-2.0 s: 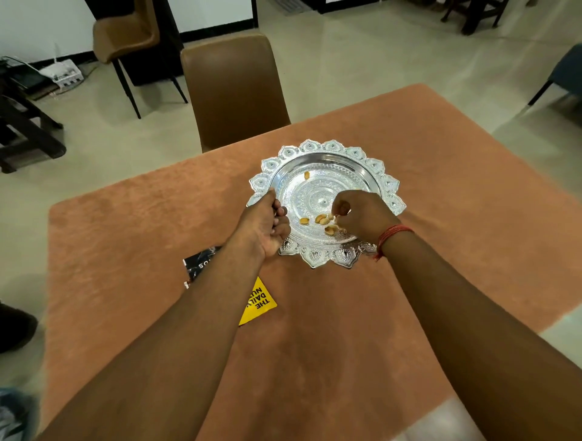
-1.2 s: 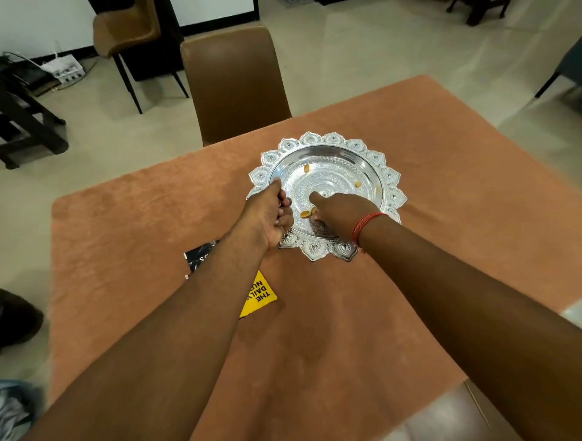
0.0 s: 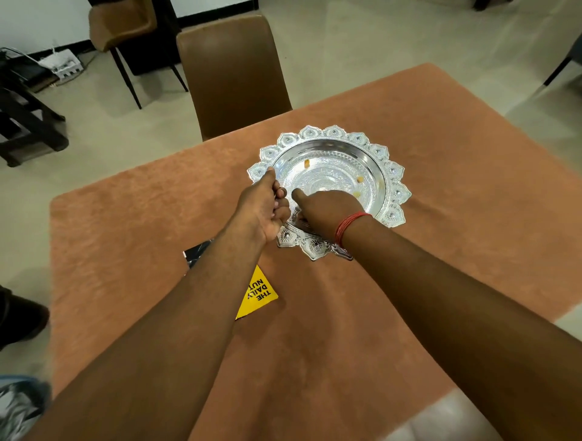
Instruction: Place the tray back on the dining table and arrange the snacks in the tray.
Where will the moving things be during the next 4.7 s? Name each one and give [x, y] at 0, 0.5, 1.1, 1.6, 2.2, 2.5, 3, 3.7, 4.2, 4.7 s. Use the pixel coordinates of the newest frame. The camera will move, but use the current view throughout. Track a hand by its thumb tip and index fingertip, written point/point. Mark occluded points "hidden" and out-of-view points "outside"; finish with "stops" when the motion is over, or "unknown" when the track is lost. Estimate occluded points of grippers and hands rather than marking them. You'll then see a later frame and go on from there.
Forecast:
handful of snack pieces: [313, 212] [313, 212] hidden hidden [272, 230] hidden hidden hidden hidden hidden
left hand: [272, 171]/[276, 188] [278, 174]/[281, 192] [303, 211]/[303, 199] [304, 205]/[305, 198] [281, 204]/[280, 217] [286, 201]/[286, 222] [307, 208]/[311, 190] [304, 208]/[306, 194] [310, 177]/[317, 180] [293, 174]/[304, 184]
right hand: [302, 212]/[303, 194] [356, 179]/[357, 183] [327, 210]/[328, 198] [340, 210]/[338, 201] [313, 228]/[329, 230] [316, 189]/[328, 209] [328, 200]/[326, 184] [328, 203]/[333, 193] [345, 170]/[356, 178] [339, 158]/[336, 185]

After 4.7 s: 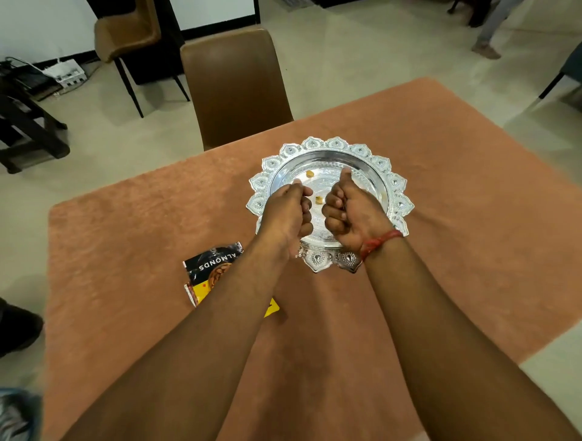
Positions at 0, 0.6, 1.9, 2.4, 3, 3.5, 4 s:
left hand: [297, 184]/[308, 194] [279, 183]/[292, 190] [329, 205]/[321, 209] [298, 198]/[314, 170] [305, 199]/[307, 186] [265, 193]/[278, 206] [256, 251]/[263, 264]
right hand: [343, 168]/[340, 195] [335, 176]/[331, 176] [362, 195]/[365, 186] [364, 203]/[365, 202] [342, 225]/[358, 220] [303, 231]/[309, 229] [294, 229]/[306, 237]

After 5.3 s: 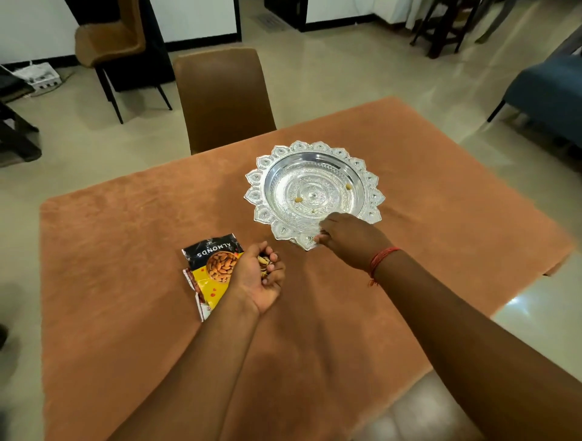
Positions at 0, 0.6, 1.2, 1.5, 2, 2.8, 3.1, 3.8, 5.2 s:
handful of snack pieces: [264, 266] [272, 256] [258, 258] [264, 258] [266, 256] [235, 277] [241, 283] [263, 268] [257, 253]
left hand: [271, 246]/[269, 252] [279, 232]/[280, 236] [265, 238]/[263, 245] [272, 240]/[271, 246] [274, 238]/[272, 244] [239, 259]/[240, 264] [246, 267]/[246, 271] [274, 247]/[271, 256] [264, 234]/[260, 242]
right hand: [316, 235]/[327, 238] [272, 231]/[268, 233] [290, 220]/[294, 228] [305, 222]/[291, 217] [324, 211]/[313, 205] [288, 282]/[278, 266] [280, 289]/[281, 283] [299, 226]/[294, 220] [315, 213]/[310, 213]

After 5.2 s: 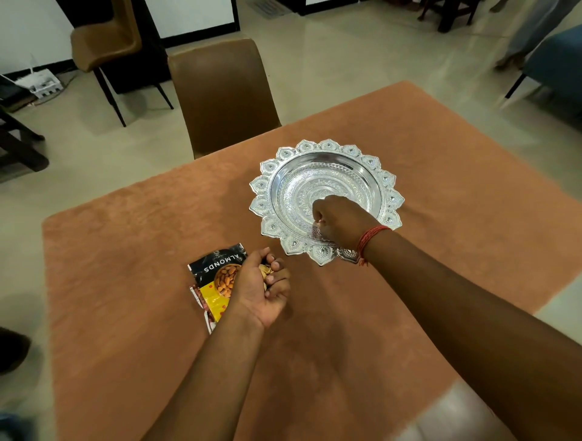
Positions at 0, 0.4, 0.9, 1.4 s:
handful of snack pieces: [266, 272] [266, 277] [271, 280] [275, 283]
left hand: [274, 250]/[270, 260] [273, 256]/[269, 265] [279, 272]/[281, 273] [283, 261]/[280, 271]
right hand: [327, 221]/[322, 221] [309, 241]/[305, 235] [276, 296]/[266, 292] [300, 250]/[311, 234]

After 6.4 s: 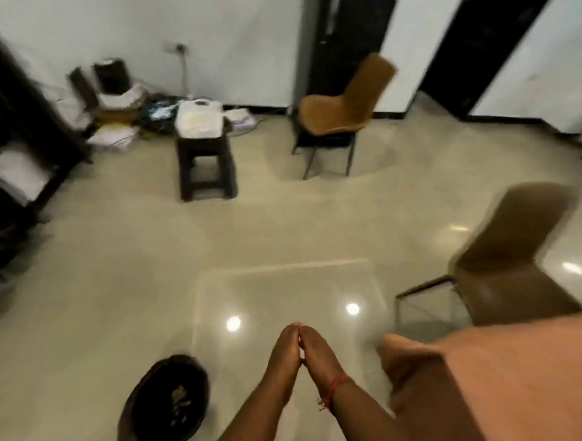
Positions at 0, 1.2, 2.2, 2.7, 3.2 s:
left hand: [299, 326]/[311, 330] outside outside outside outside
right hand: [300, 328]/[283, 334] outside outside outside outside

